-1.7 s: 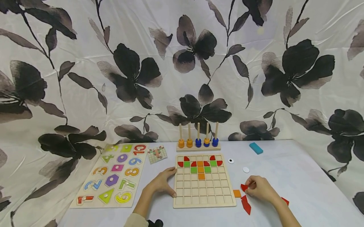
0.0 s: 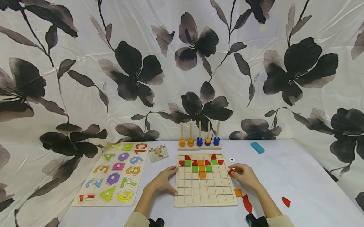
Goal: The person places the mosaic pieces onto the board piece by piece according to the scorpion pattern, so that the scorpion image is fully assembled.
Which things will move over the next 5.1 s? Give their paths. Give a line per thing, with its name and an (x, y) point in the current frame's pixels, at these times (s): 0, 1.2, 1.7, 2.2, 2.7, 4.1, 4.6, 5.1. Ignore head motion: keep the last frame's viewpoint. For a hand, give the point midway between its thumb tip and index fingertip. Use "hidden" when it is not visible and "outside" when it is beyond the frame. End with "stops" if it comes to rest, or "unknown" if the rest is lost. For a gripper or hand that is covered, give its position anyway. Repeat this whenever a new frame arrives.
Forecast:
red quarter-circle tile: (231, 172) hidden hidden (246, 179) stops
orange square tile: (238, 192) (237, 192) (238, 187) (209, 175) (203, 177) (203, 182) stops
right hand: (224, 170) (229, 190) (230, 187) (204, 172) (196, 174) (233, 183) (239, 198) (238, 195)

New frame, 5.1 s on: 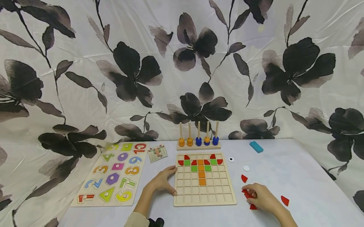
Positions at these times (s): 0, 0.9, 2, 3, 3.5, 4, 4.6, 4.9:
red quarter-circle tile: (245, 178) (245, 178) (245, 178) (245, 178) (244, 178) (243, 178) (234, 172) (214, 163)
red quarter-circle tile: (249, 196) (240, 177) (208, 170) (208, 175) stops
right hand: (237, 194) (231, 177) (203, 168) (202, 174) (214, 171) (234, 178) (227, 172) (209, 161)

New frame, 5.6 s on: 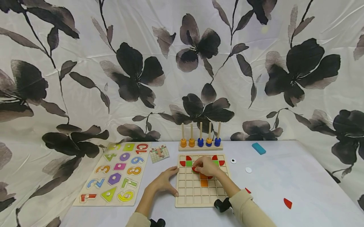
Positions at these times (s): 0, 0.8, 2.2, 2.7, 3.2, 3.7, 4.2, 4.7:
red triangle tile: (247, 190) (247, 190) (246, 193) (248, 192) (246, 188) (225, 182) (242, 183) (246, 187)
right hand: (189, 167) (190, 176) (235, 186) (241, 193) (237, 189) (217, 182) (233, 182) (244, 204)

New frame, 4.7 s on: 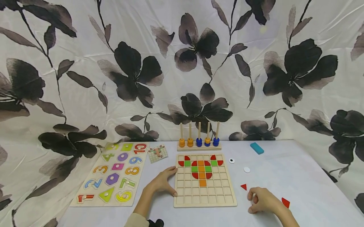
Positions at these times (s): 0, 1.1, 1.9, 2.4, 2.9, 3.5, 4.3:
red quarter-circle tile: (286, 202) hidden (277, 195) (244, 188) (212, 181) (203, 186) (204, 189)

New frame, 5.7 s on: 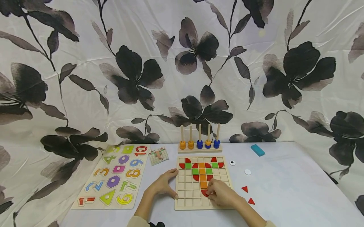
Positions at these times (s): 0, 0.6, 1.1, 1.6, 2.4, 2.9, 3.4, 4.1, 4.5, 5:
red triangle tile: (245, 189) (245, 189) (245, 187) (235, 181) (212, 191) (213, 191) (212, 192) stops
right hand: (202, 194) (232, 185) (235, 189) (227, 182) (204, 191) (204, 193) (203, 192) (222, 189) (239, 199) (241, 201)

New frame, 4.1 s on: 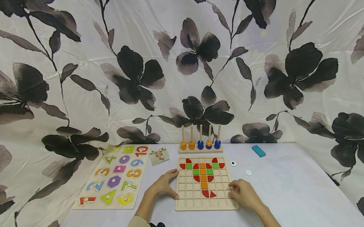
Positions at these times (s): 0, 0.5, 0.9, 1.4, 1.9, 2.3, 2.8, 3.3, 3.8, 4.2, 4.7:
red triangle tile: (252, 201) (252, 199) (250, 202) (251, 205) (225, 198) (212, 202) (211, 201) (212, 202) stops
right hand: (222, 190) (239, 200) (242, 202) (243, 206) (218, 198) (205, 201) stops

